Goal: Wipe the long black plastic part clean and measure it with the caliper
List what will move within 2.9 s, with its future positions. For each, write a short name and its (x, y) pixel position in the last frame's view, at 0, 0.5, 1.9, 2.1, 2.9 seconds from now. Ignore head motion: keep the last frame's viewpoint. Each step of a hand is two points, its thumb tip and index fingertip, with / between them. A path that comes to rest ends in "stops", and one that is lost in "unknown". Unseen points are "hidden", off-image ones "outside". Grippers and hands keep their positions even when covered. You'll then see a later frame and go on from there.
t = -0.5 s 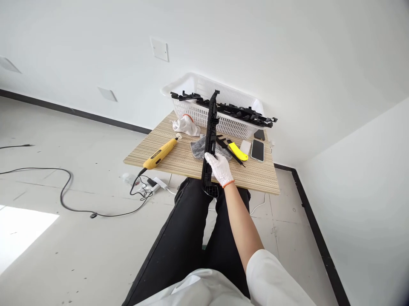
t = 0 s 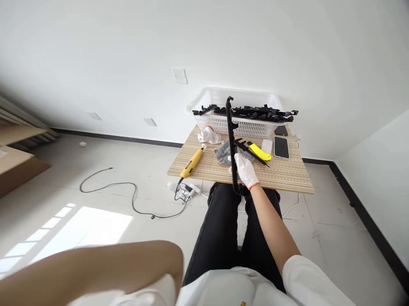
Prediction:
long black plastic part: (232, 146) (245, 143) (224, 153) stops
small white rectangular pad: (267, 146) (267, 146) (267, 146) (261, 144) (235, 136)
right hand: (236, 153)/(230, 162) (241, 151)/(242, 163) (271, 143)/(271, 144) (257, 139)/(265, 145) (234, 149)/(239, 131)

